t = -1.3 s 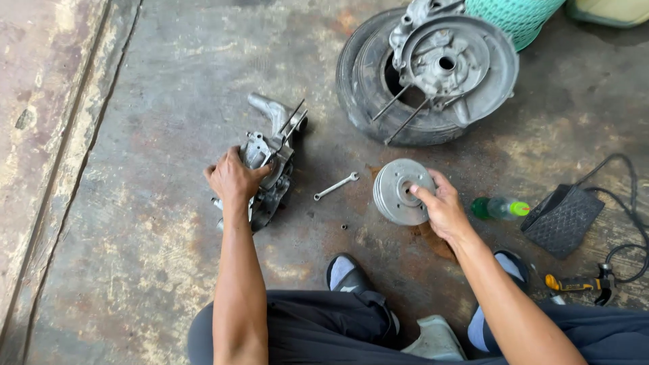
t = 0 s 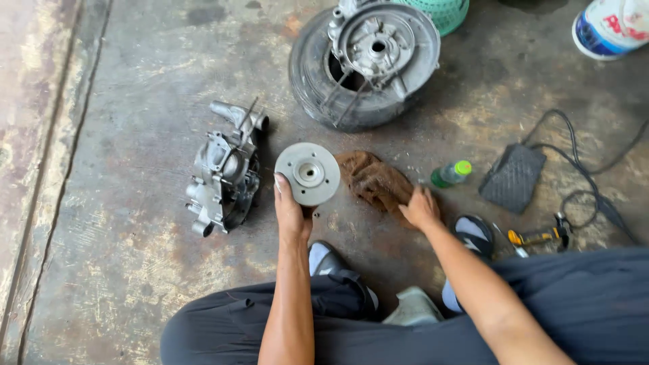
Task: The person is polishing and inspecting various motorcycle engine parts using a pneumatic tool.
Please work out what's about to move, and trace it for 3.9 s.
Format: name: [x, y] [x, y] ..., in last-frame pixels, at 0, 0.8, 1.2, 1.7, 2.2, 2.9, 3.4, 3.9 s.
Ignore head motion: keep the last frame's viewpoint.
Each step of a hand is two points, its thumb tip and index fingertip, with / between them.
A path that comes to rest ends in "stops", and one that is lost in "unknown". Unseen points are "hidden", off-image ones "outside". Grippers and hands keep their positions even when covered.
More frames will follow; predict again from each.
round finned metal cylinder head: [307, 173] [302, 174] [302, 182] [306, 182] [304, 182] [314, 182] [312, 194] [327, 190]
brown cloth rag: [377, 181] [371, 166] [371, 180] [373, 190] [372, 187] [372, 181] [331, 201] [347, 189]
left hand: [274, 171]/[277, 166] [284, 166]/[273, 164] [283, 171]/[272, 173] [292, 171]/[279, 172] [289, 169]/[279, 175] [280, 183]/[289, 175] [302, 172]/[331, 164] [306, 180]/[315, 174]
right hand: [398, 206]/[417, 188] [390, 143]/[387, 139] [396, 161]/[395, 155] [393, 181]/[392, 178] [386, 167]/[383, 163] [374, 177]/[376, 149] [334, 198]/[325, 185] [353, 185]/[347, 172]

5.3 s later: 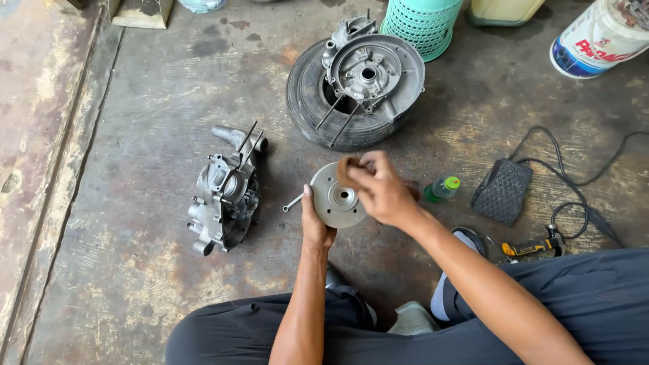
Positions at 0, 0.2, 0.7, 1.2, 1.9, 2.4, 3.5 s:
round finned metal cylinder head: [339, 195] [330, 184] [332, 186] [316, 184] [301, 183] [306, 183] [326, 186]
brown cloth rag: [355, 172] [369, 200] [356, 188] [378, 187] [395, 173] [394, 180] [451, 126]
left hand: [301, 184]/[327, 179] [289, 180]/[315, 171] [299, 181]/[315, 178] [277, 185]/[296, 173] [264, 180]/[279, 171] [270, 178]/[284, 178] [289, 180]/[309, 176]
right hand: [363, 185]/[351, 178] [377, 204]/[367, 200] [365, 201]/[350, 192] [405, 177]/[392, 159] [419, 176]/[402, 150] [438, 157]/[423, 150] [481, 87]/[476, 85]

